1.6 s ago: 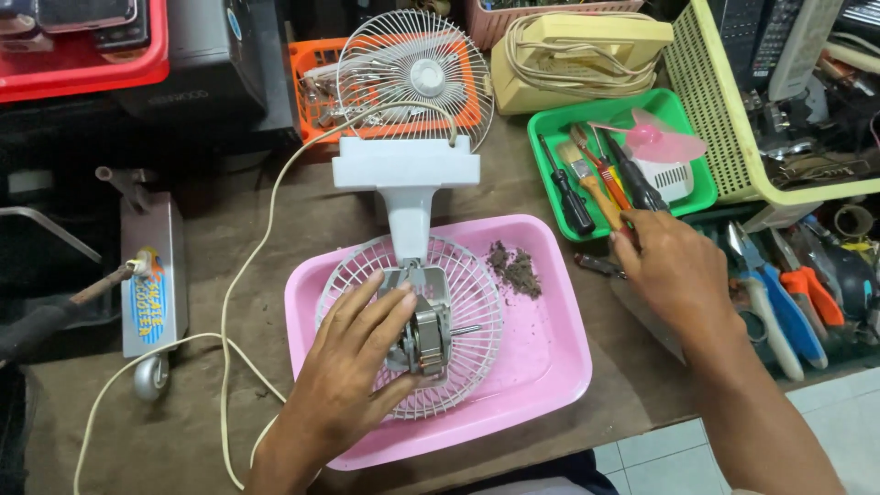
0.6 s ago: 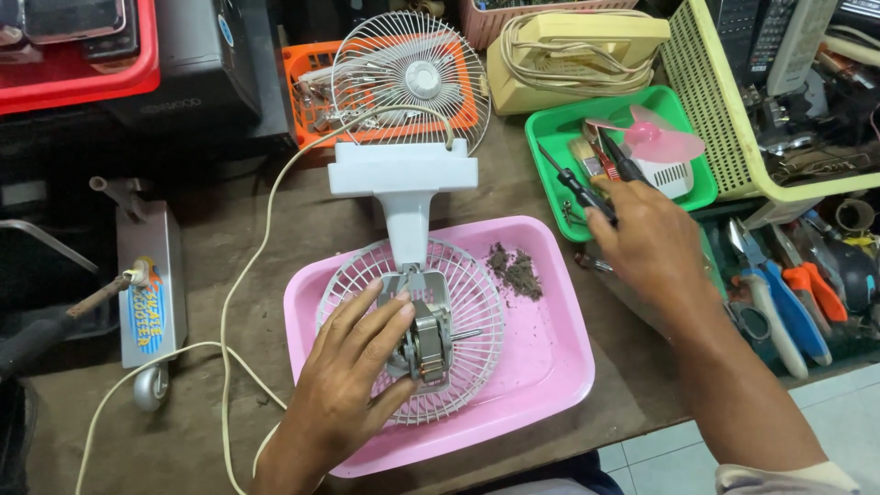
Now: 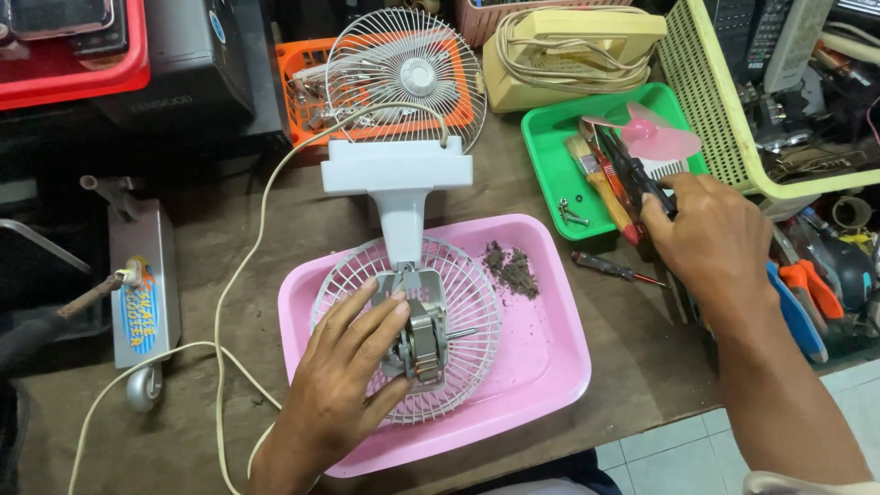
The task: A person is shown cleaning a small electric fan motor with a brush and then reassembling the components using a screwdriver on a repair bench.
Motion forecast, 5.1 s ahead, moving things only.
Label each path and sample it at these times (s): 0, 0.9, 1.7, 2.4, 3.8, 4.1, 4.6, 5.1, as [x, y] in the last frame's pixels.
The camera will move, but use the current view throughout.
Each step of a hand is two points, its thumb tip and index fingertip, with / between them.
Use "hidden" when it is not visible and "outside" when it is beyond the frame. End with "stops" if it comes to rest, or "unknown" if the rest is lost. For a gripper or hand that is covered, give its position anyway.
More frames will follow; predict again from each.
left hand: [411, 378]/[402, 307] [433, 401]/[394, 309] [429, 379]/[406, 304] [424, 370]/[394, 291] [435, 377]/[411, 308] [438, 381]/[403, 303] [429, 401]/[391, 301] [390, 419]/[359, 299]
right hand: [651, 201]/[670, 182] [610, 230]/[622, 219] [599, 243]/[600, 227] [465, 332]/[461, 320] [467, 331]/[475, 341] [473, 328]/[475, 335] [474, 329]/[467, 318] [477, 315]/[477, 268]

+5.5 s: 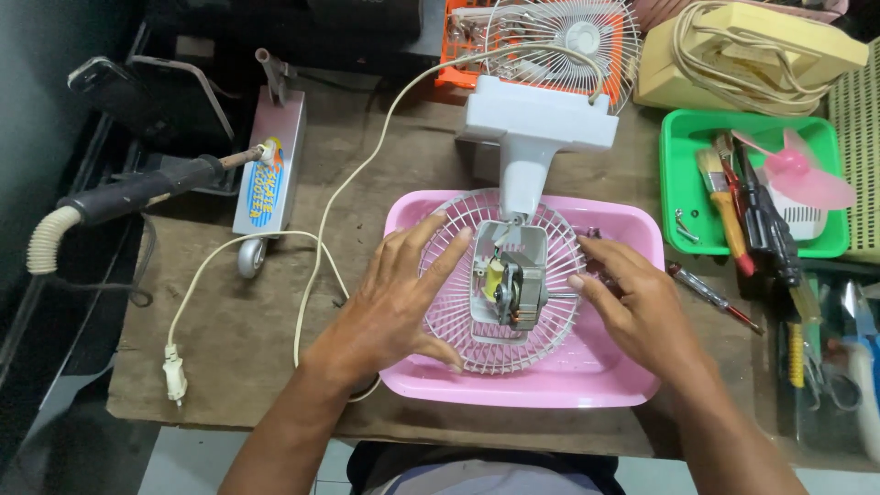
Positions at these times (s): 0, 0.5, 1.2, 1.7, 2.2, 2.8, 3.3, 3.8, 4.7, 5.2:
left hand: [457, 373]/[466, 235] [527, 362]/[516, 245] [506, 333]/[528, 262] [515, 336]/[525, 262] [517, 334]/[526, 260] [519, 334]/[527, 261] [519, 332]/[526, 261] [516, 328]/[531, 258] [514, 331]/[531, 255] [528, 336]/[537, 259]
right hand: [575, 281]/[579, 238] [577, 297]/[569, 289] [567, 300]/[566, 312] [562, 307]/[562, 298] [568, 296]/[569, 313] [572, 296]/[569, 307] [561, 307]/[565, 299] [566, 294]/[557, 307] [567, 290]/[562, 316] [558, 300]/[552, 306]

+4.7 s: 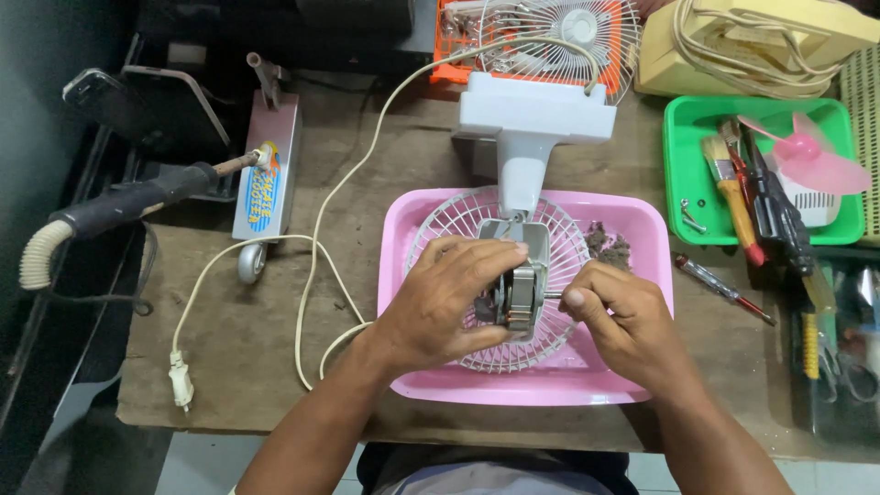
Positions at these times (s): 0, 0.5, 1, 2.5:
right hand: [567, 287]/[563, 313] [559, 297]/[553, 303] [566, 290]/[559, 313] [557, 310]/[563, 294]

